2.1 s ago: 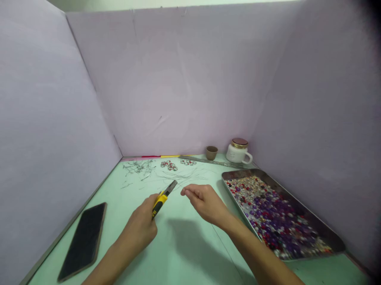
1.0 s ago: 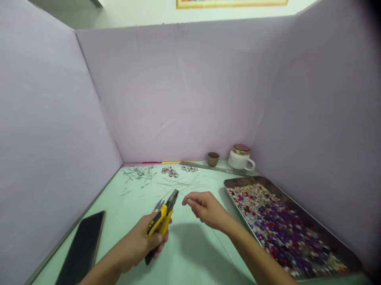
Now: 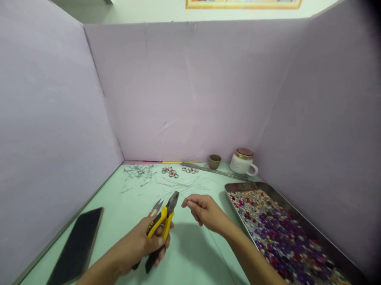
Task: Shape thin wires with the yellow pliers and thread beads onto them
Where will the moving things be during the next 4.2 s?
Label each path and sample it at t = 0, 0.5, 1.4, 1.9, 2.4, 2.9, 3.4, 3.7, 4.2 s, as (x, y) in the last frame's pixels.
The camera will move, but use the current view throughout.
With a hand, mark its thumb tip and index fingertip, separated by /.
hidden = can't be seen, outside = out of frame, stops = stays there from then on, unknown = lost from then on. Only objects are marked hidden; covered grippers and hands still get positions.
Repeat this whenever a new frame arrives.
yellow-handled pliers: (166, 215) (164, 214) (165, 217) (164, 222) (162, 213) (164, 218) (163, 215) (164, 218) (174, 248)
long thin wire: (217, 249) (216, 248) (214, 247) (205, 242) (209, 248) (211, 250) (209, 254) (215, 240) (215, 247)
left hand: (167, 240)/(172, 231) (157, 232)/(165, 224) (155, 238)/(164, 224) (161, 248)/(172, 238) (143, 237)/(156, 214) (162, 241)/(169, 233) (152, 235)/(160, 220) (160, 239)/(162, 237) (161, 263)/(171, 264)
right hand: (187, 204)/(182, 210) (187, 208)/(182, 215) (185, 210)/(182, 217) (182, 206)/(178, 211) (185, 209)/(181, 217) (183, 209)/(178, 214) (184, 210)/(184, 218) (194, 203)/(193, 209) (181, 219)/(183, 230)

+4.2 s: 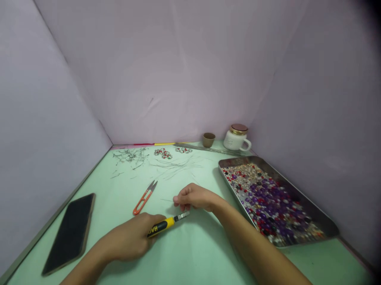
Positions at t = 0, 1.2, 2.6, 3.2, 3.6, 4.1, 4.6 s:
yellow-handled pliers: (168, 223) (146, 225) (135, 221) (141, 220) (144, 224) (143, 221) (141, 221)
long thin wire: (208, 218) (210, 215) (210, 215) (210, 215) (210, 215) (207, 198) (223, 197)
short thin wire: (168, 200) (172, 213) (178, 228) stops
left hand: (156, 238)/(166, 237) (152, 249)/(158, 224) (146, 234)/(147, 216) (152, 239)/(152, 214) (153, 246)/(154, 220) (150, 244)/(153, 223) (150, 245)/(152, 228)
right hand: (174, 197)/(177, 206) (178, 216)/(181, 213) unknown

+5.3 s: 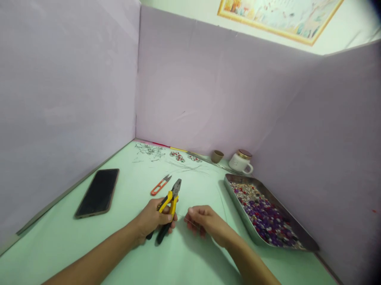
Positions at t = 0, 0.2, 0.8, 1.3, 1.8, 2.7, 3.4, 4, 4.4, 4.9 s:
yellow-handled pliers: (171, 199) (172, 200) (182, 208) (185, 213) (179, 210) (182, 208) (180, 209) (171, 194) (184, 217) (179, 213)
short thin wire: (185, 219) (180, 226) (198, 199) (194, 205) (192, 205) (194, 203) (192, 205) (197, 201) (193, 208) (192, 208)
left hand: (176, 218)/(176, 208) (177, 217)/(176, 207) (184, 227)/(186, 217) (185, 233)/(187, 223) (178, 232)/(179, 232) (187, 229)/(181, 228) (182, 230)/(178, 231) (172, 211)/(171, 207) (183, 237)/(180, 237) (175, 231)/(174, 231)
right hand: (188, 206)/(186, 222) (181, 219)/(181, 231) (204, 201)/(201, 205) (200, 206)/(197, 210) (199, 207)/(196, 212) (200, 209)/(197, 213) (200, 210)/(195, 213) (203, 208)/(199, 211) (201, 213)/(195, 214) (200, 211)/(195, 214)

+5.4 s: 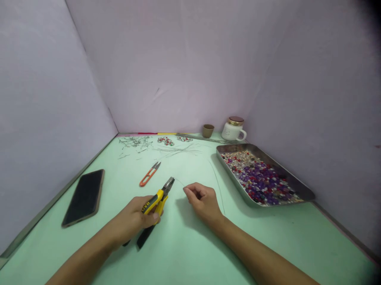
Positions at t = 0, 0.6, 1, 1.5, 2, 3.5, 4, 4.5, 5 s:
yellow-handled pliers: (161, 196) (162, 198) (161, 197) (158, 194) (152, 182) (149, 182) (165, 197) stops
short thin wire: (182, 185) (182, 187) (181, 189) (181, 186) (184, 183) (194, 175) (192, 183) (186, 183) (183, 186)
left hand: (157, 217)/(155, 217) (159, 218)/(156, 218) (160, 218)/(158, 217) (157, 213)/(159, 213) (147, 202)/(158, 187) (151, 203)/(155, 196) (163, 223)/(169, 216) (165, 220)/(169, 215) (164, 220)/(169, 212)
right hand: (186, 190)/(184, 194) (186, 191)/(184, 195) (185, 192)/(183, 196) (185, 191)/(184, 197) (188, 187)/(187, 192) (194, 179)/(192, 183) (196, 177)/(197, 178) (194, 180)/(193, 182) (188, 188)/(184, 190)

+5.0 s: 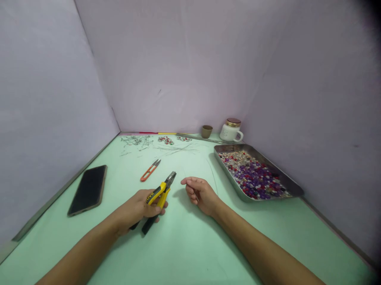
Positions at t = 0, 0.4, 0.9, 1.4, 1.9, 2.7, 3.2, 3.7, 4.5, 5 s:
yellow-handled pliers: (164, 189) (163, 192) (163, 191) (148, 178) (163, 194) (163, 193) (164, 192) (162, 190) (163, 194) (163, 189)
short thin wire: (181, 180) (178, 185) (177, 185) (178, 188) (179, 186) (179, 189) (181, 189) (181, 187) (181, 188) (181, 184)
left hand: (163, 209)/(167, 202) (162, 212)/(167, 206) (158, 215)/(159, 212) (149, 197)/(148, 193) (158, 215)/(153, 213) (158, 215)/(153, 212) (158, 216)/(162, 207) (149, 217)/(156, 209) (148, 225)/(162, 213) (151, 212)/(158, 203)
right hand: (186, 181)/(182, 183) (183, 189)/(179, 190) (181, 189)/(177, 190) (179, 193)/(176, 195) (182, 192)/(178, 196) (183, 192)/(176, 195) (184, 191)/(180, 195) stops

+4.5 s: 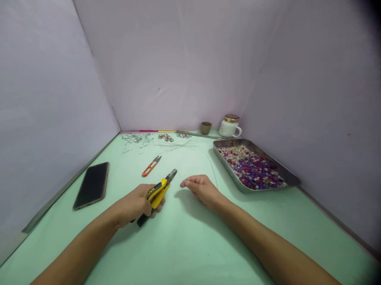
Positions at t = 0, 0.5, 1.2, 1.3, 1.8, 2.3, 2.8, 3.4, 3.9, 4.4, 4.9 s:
yellow-handled pliers: (164, 185) (164, 182) (168, 187) (169, 187) (152, 171) (166, 186) (157, 178) (167, 185) (170, 187) (169, 182) (167, 176)
short thin wire: (181, 180) (181, 177) (182, 182) (182, 182) (184, 180) (182, 181) (185, 175) (191, 167) (187, 169) (189, 170) (191, 168)
left hand: (150, 213)/(163, 203) (153, 203)/(160, 195) (154, 215)/(165, 206) (156, 215)/(165, 207) (149, 193)/(153, 185) (155, 214)/(164, 205) (153, 200)/(160, 190) (149, 218)/(172, 191) (154, 222)/(176, 195) (155, 213)/(169, 195) (149, 197)/(172, 180)
right hand: (185, 183)/(180, 187) (186, 183)/(181, 187) (186, 184)/(181, 187) (185, 184)/(181, 187) (187, 182)/(182, 186) (185, 185)/(180, 188) (186, 179)/(183, 184) (191, 176)/(186, 172) (190, 171)/(185, 172) (190, 173)/(189, 174) (192, 172)/(192, 174)

